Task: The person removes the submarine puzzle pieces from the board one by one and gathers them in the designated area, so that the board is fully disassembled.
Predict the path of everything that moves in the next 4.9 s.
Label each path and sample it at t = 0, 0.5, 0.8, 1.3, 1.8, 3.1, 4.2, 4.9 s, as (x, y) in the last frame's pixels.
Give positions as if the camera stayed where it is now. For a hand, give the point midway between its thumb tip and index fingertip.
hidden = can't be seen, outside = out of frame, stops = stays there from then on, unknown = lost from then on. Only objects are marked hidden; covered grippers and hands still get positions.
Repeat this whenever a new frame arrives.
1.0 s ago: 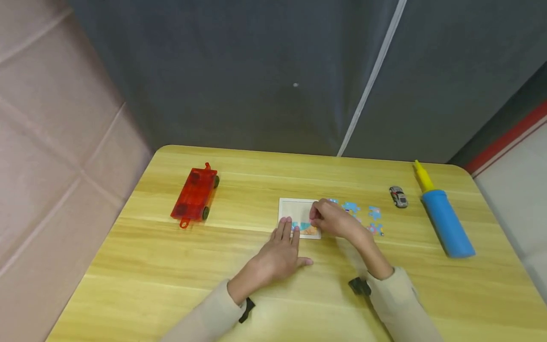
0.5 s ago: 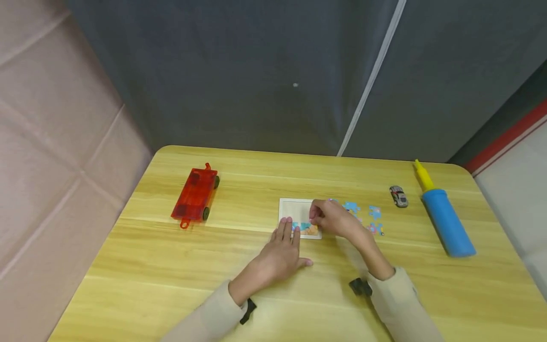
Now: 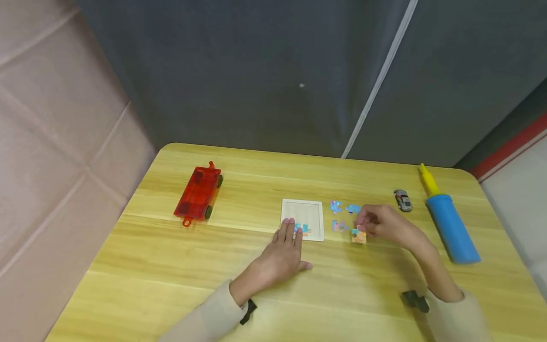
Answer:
orange and teal corner puzzle piece: (358, 237) (385, 253) (385, 251) (385, 252) hidden (385, 254) stops
blue edge puzzle piece: (304, 229) (304, 229) (304, 229) (304, 229) (304, 229) (302, 230) (367, 236) (363, 243)
right hand: (359, 229) (387, 246) (390, 245) (393, 246) (341, 231) (304, 229) (369, 235) (370, 243)

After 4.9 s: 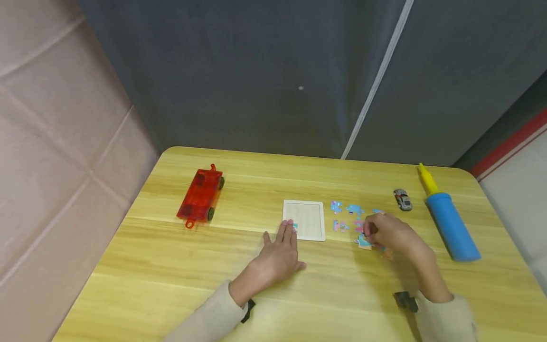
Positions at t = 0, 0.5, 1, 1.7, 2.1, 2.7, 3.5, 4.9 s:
blue and orange corner puzzle piece: (295, 227) (295, 227) (295, 227) (295, 227) (295, 227) (295, 227) (291, 230) (341, 242)
left hand: (301, 248) (300, 249) (300, 249) (301, 248) (300, 243) (292, 240) (291, 244) (294, 244)
right hand: (371, 242) (374, 240) (371, 241) (347, 227) (312, 215) (290, 228) (294, 224) (346, 238)

